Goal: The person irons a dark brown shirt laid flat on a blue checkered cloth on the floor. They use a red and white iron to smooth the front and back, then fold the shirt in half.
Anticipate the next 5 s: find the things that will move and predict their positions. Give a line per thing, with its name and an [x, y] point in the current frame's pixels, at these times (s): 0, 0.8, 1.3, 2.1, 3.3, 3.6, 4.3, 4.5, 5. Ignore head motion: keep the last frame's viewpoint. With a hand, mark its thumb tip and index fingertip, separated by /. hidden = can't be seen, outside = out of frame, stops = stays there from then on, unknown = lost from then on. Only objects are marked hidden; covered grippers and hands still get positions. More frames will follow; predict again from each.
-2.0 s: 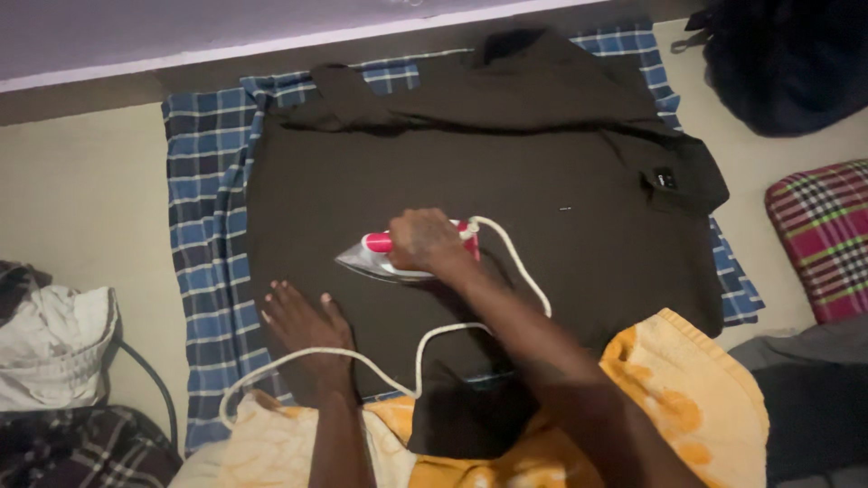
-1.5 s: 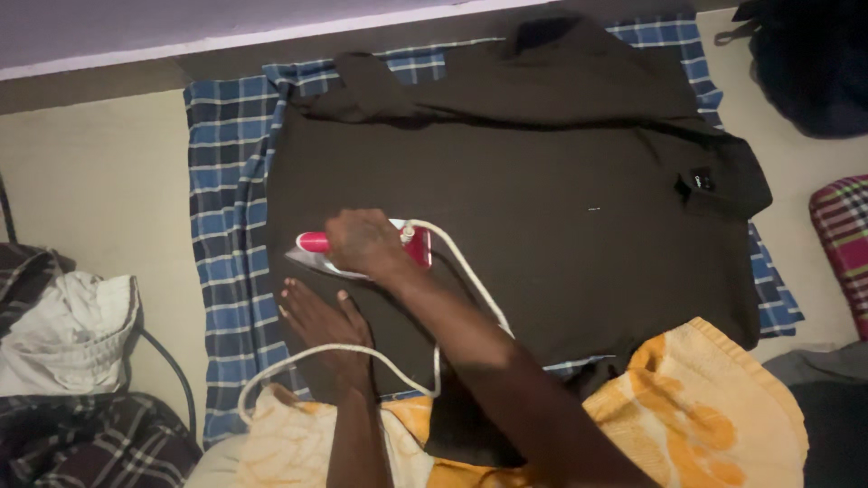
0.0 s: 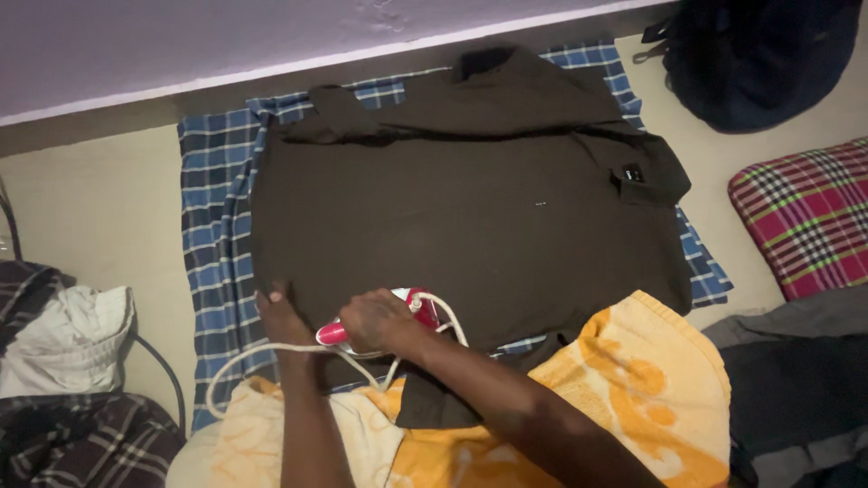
red and white iron: [380, 325] [371, 266] [381, 251] [438, 260] [493, 267] [495, 240] [514, 252] [527, 272] [552, 243]
left hand: [274, 292]/[278, 279] [331, 290]/[302, 271] [371, 298]/[307, 269] [376, 304]/[311, 268] stops
right hand: [346, 344]/[365, 335] [357, 261]/[362, 261] [369, 240]/[376, 238] [434, 258]/[445, 254] [495, 268]/[508, 266] [500, 237]/[514, 238] [515, 253]/[524, 246] [529, 276]/[534, 268] [553, 240]/[571, 237]

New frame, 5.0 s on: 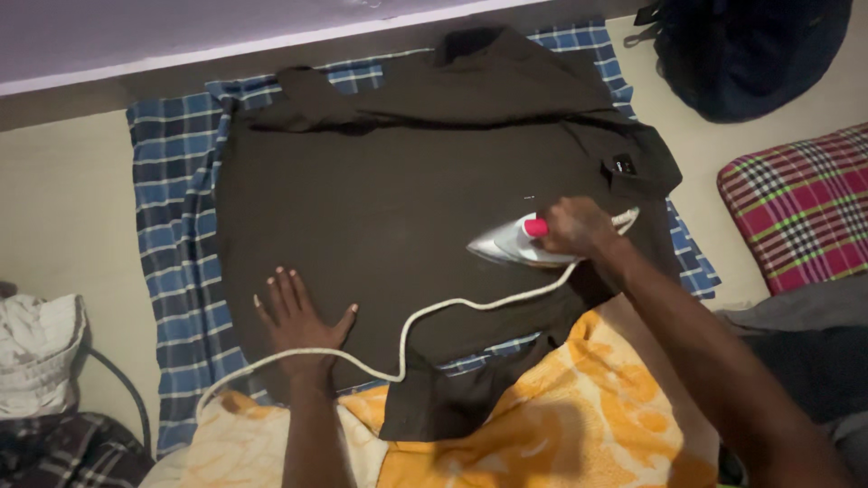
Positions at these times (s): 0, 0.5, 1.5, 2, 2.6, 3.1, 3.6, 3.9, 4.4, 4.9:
red and white iron: [541, 239] [541, 225] [533, 279] [488, 297] [556, 259] [589, 228] [613, 213] [590, 219] [538, 225] [595, 199]
right hand: [542, 236]/[560, 233] [543, 223]/[560, 216] [544, 290]/[545, 279] [496, 309]/[501, 300] [565, 263]/[570, 251] [602, 230]/[607, 221] [625, 212]/[639, 208] [594, 224]/[612, 214] [541, 225]/[556, 221] [599, 195]/[612, 192]

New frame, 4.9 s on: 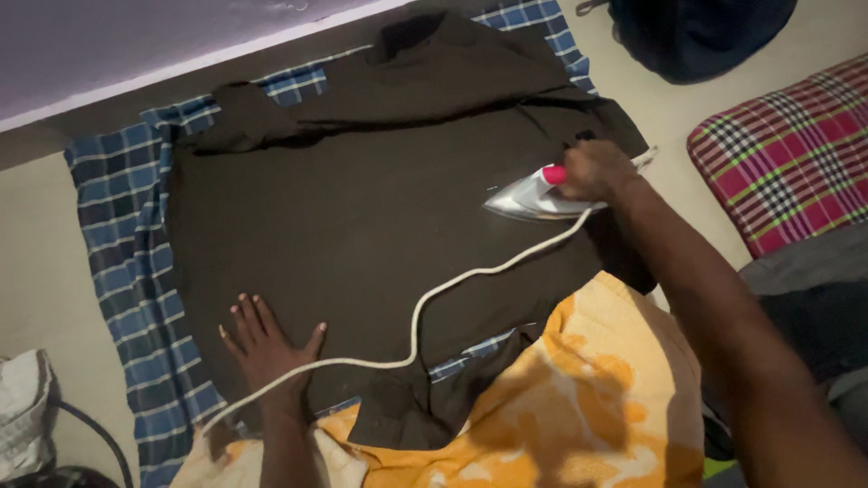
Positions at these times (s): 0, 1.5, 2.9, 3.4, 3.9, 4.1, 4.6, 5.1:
red and white iron: [556, 190] [463, 240] [536, 188] [539, 187] [540, 191] [566, 190] [537, 197] [566, 196]
right hand: [559, 186]/[573, 181] [474, 198]/[486, 189] [525, 153]/[545, 173] [525, 153]/[542, 165] [528, 158]/[547, 173] [556, 154]/[576, 178] [522, 159]/[544, 183] [554, 163]/[574, 190]

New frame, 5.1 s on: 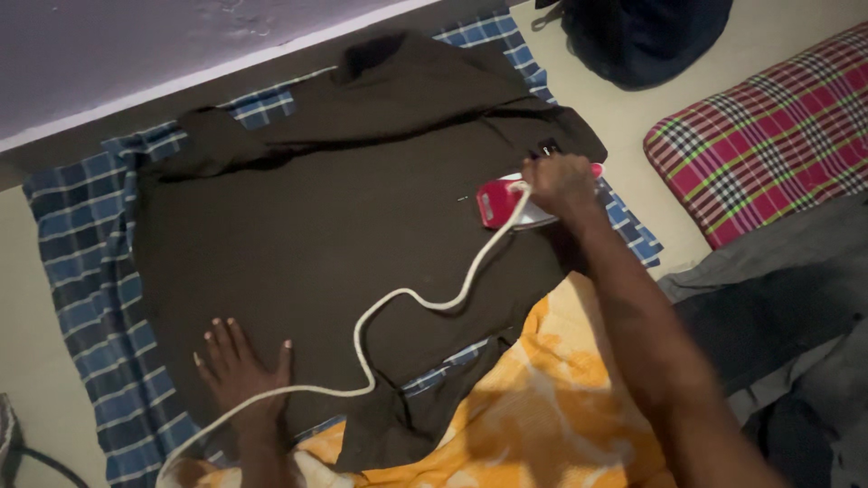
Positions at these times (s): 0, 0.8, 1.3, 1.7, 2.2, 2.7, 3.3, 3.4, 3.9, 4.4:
red and white iron: [537, 197] [530, 215] [544, 214] [520, 231] [548, 223] [528, 245] [549, 233] [543, 239] [526, 251] [519, 259]
right hand: [523, 164]/[544, 190] [517, 186]/[539, 203] [528, 187]/[552, 197] [505, 206]/[530, 225] [533, 201]/[558, 213] [515, 229]/[543, 245] [538, 209]/[565, 230] [528, 217]/[559, 239] [512, 233]/[535, 245] [505, 239]/[528, 250]

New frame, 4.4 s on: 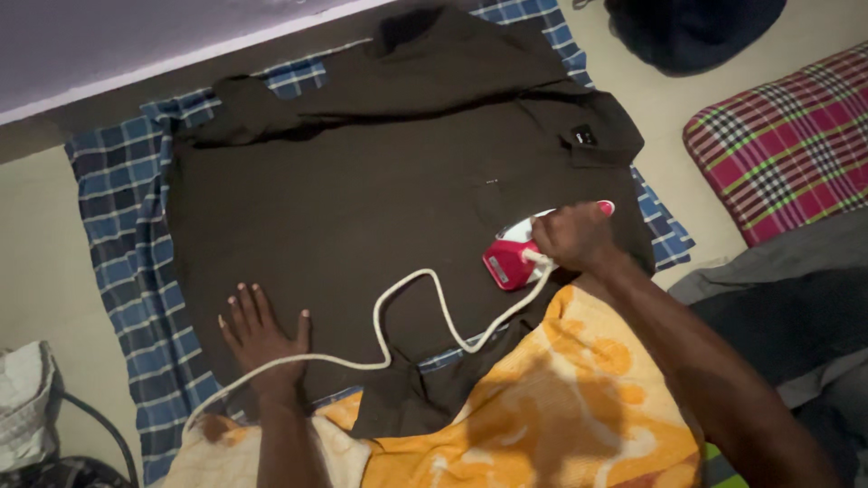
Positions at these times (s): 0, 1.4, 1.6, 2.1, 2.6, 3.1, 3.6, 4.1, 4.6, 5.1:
red and white iron: [545, 245] [533, 245] [551, 232] [531, 265] [544, 207] [549, 243] [543, 205] [541, 230] [545, 253] [469, 223]
right hand: [532, 225]/[555, 238] [516, 221]/[540, 245] [537, 204]/[559, 233] [516, 242]/[538, 261] [529, 172]/[552, 200] [534, 219]/[560, 239] [528, 171]/[551, 202] [528, 207]/[550, 218] [571, 218]/[609, 231] [474, 192]/[481, 205]

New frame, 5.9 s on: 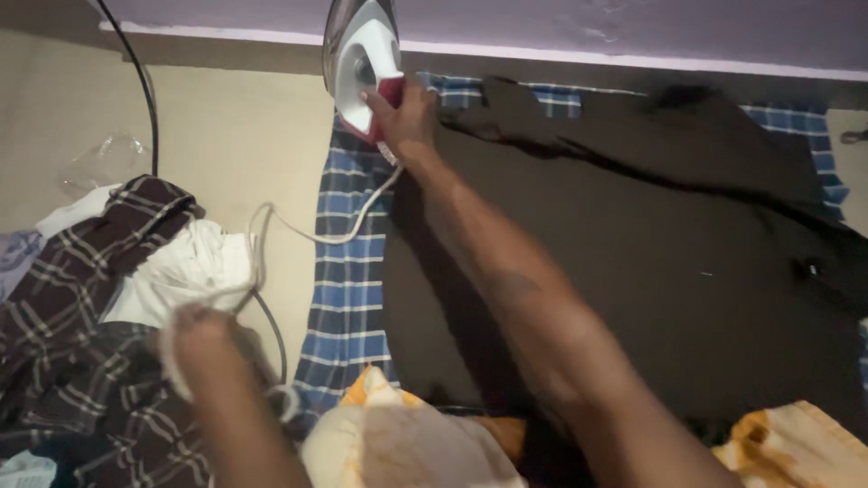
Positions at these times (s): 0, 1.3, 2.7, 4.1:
red and white iron: [366, 70] [364, 122] stops
left hand: [178, 329]/[195, 338] [450, 275]/[439, 237] [509, 195]/[507, 168] [499, 178]/[482, 164]
right hand: [365, 98]/[387, 92] [506, 206]/[533, 178] [737, 213]/[756, 198] [723, 179]/[732, 151]

